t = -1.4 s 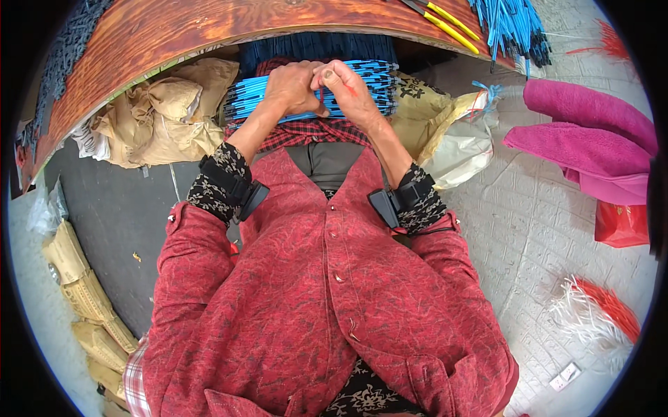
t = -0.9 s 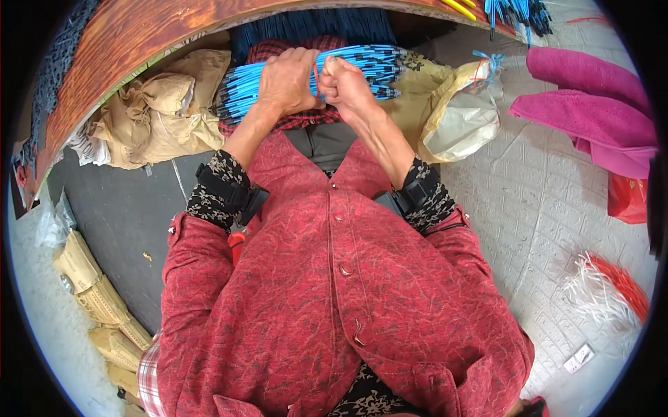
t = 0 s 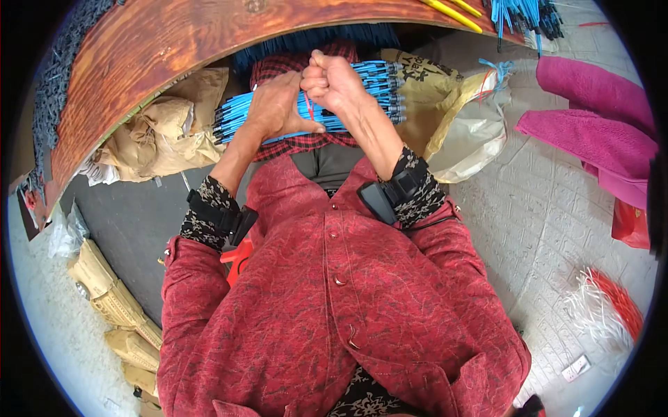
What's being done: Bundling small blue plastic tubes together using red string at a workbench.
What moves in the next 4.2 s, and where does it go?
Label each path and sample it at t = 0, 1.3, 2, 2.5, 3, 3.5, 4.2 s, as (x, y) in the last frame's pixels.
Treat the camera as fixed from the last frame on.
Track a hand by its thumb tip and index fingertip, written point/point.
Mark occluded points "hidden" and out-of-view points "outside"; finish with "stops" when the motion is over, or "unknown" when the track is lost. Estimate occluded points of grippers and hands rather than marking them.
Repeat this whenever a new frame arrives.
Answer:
bundle of blue plastic tubes: (309, 102) (305, 106) (313, 107) (225, 51) (196, 10) (202, 18) (195, 24)
red string: (309, 102) (307, 94) (309, 119) (208, 82) outside (203, 16) (214, 12)
left hand: (319, 127)/(303, 83) (317, 135)/(306, 77) (321, 136)/(319, 78) (242, 83)/outside (221, 46)/outside (215, 57)/outside (217, 44)/outside
right hand: (312, 51)/(319, 64) (315, 97)/(314, 92) (320, 114)/(318, 112) (228, 67)/(212, 66) outside (211, 34)/(195, 23) (192, 47)/(200, 21)

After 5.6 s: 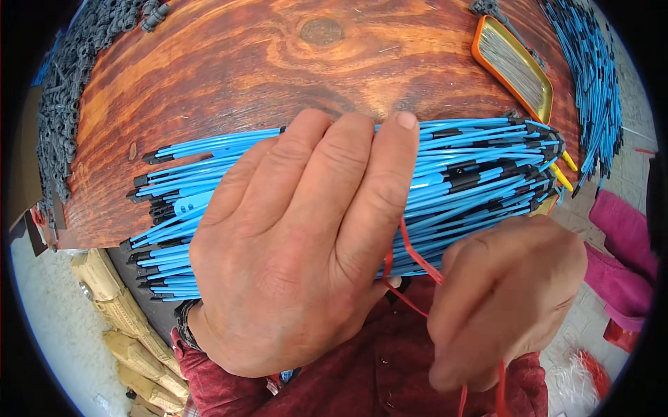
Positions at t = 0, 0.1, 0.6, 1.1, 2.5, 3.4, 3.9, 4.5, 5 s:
bundle of blue plastic tubes: (360, 203) (360, 206) (362, 206) (361, 201) (360, 174) (349, 140) (367, 191) (361, 167) (363, 123)
red string: (417, 261) (425, 259) (451, 242) (423, 195) (439, 208) (396, 95) (437, 237) (424, 213) (414, 112)
left hand: (365, 233)/(407, 117) (370, 228)/(406, 117) (383, 227)/(409, 119) (386, 235)/(392, 118) (413, 238)/(399, 98) (422, 221)/(393, 79) (440, 252)/(421, 159) (400, 192)/(353, 86) (414, 163)/(375, 52)
right hand: (471, 386)/(452, 379) (472, 385)/(454, 374) (467, 226)/(473, 184) (434, 132)/(441, 111) (399, 68)/(407, 54) (386, 47)/(388, 28) (427, 108)/(459, 102) (411, 145)/(444, 148) (403, 43)/(435, 39)

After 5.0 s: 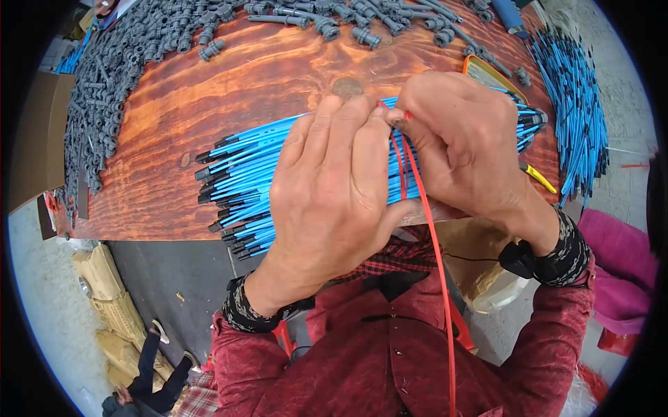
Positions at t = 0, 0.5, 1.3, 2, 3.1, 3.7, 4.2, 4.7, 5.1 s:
bundle of blue plastic tubes: (376, 162) (373, 153) (374, 144) (386, 144) (390, 154) (392, 150) (396, 149) (398, 157) (389, 152)
red string: (405, 156) (402, 130) (396, 133) (397, 143) (388, 128) (388, 139) (386, 140) (386, 140) (378, 139)
left hand: (406, 187)/(385, 121) (395, 173)/(413, 128) (401, 179)/(388, 165) (400, 169)/(386, 156) (368, 128)/(367, 111) (362, 116)/(361, 101) (361, 114)/(356, 106) (367, 118)/(361, 110) (367, 116)/(363, 106)
right hand: (401, 115)/(419, 113) (393, 96)/(423, 93) (398, 95)/(425, 94) (425, 169)/(417, 154) (414, 147)/(419, 143) (403, 111)/(416, 102) (402, 124)/(404, 113) (415, 149)/(408, 123) (383, 128)/(393, 102)

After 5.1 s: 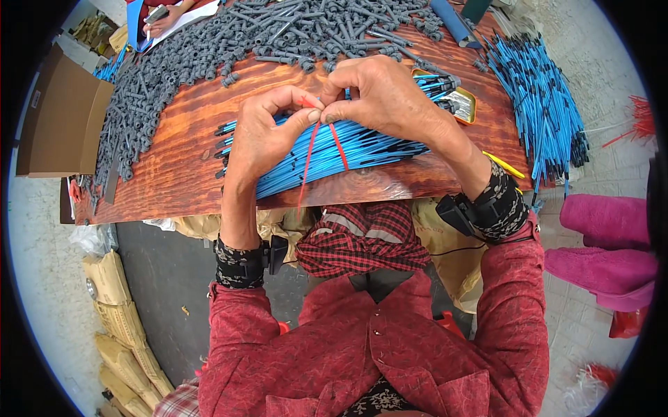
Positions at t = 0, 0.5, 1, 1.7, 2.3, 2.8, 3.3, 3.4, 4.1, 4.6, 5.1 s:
left hand: (317, 113)/(317, 109) (316, 114)/(303, 99) (317, 113)/(303, 101) (315, 121)/(315, 87) (325, 125)/(316, 94) (323, 128)/(317, 91) (322, 131)/(321, 72) (322, 133)/(324, 76) (329, 132)/(331, 80) (319, 118)/(320, 89) (308, 105)/(303, 93)
right hand: (325, 118)/(334, 103) (326, 113)/(330, 105) (330, 113)/(336, 108) (333, 113)/(343, 111) (338, 114)/(339, 113) (340, 119)/(337, 116) (342, 123)/(334, 120) (342, 124)/(334, 121) (344, 122)/(336, 121) (346, 120)/(345, 121) (346, 120)/(347, 119)

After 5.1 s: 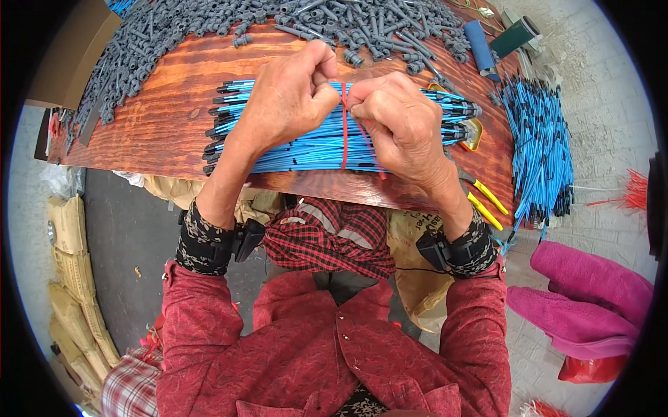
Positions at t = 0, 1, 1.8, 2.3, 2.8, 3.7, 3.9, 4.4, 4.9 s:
bundle of blue plastic tubes: (342, 126) (344, 128) (341, 128) (343, 144) (344, 110) (305, 172) (285, 257) (438, 314) (419, 299)
red string: (344, 115) (345, 112) (343, 111) (351, 143) (427, 141) (349, 189) (298, 257) (452, 327) (429, 283)
left hand: (324, 88)/(323, 74) (328, 81)/(320, 81) (320, 56)/(324, 45) (316, 192)/(331, 185) (259, 135)/(247, 78) (291, 216)/(274, 114) (228, 260)/(227, 184) (422, 340)/(429, 309) (372, 279)/(377, 263)
right hand: (362, 115)/(364, 114) (366, 118)/(368, 115) (342, 144)/(337, 81) (359, 169)/(332, 97) (335, 162)/(467, 4) (305, 252)/(434, 137) (329, 326)/(416, 289) (436, 361)/(451, 321) (431, 312)/(421, 301)

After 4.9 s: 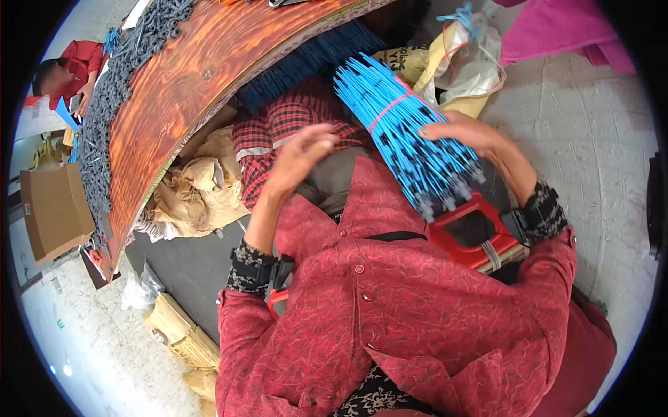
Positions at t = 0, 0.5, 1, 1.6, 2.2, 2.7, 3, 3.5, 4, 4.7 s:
bundle of blue plastic tubes: (402, 130) (334, 82) hidden hidden hidden hidden hidden hidden hidden hidden
small set of hinged blue tubes: hidden hidden hidden hidden hidden outside outside outside (198, 6) (184, 27)
left hand: (329, 144)/(331, 129) (267, 168)/(254, 158) (270, 159)/(259, 154) (278, 134)/(276, 128) (295, 123)/(293, 121) (284, 130)/(290, 123) (290, 103)/(299, 96) (185, 0)/outside (158, 16)/(170, 5) (133, 40)/(136, 36)
right hand: (424, 133)/(414, 132) (325, 74)/(340, 68) (337, 95)/(343, 86) (327, 105)/(332, 104) (364, 95)/(357, 92) outside outside (329, 38)/(342, 26) (285, 29)/(291, 40) (268, 32)/(276, 31)

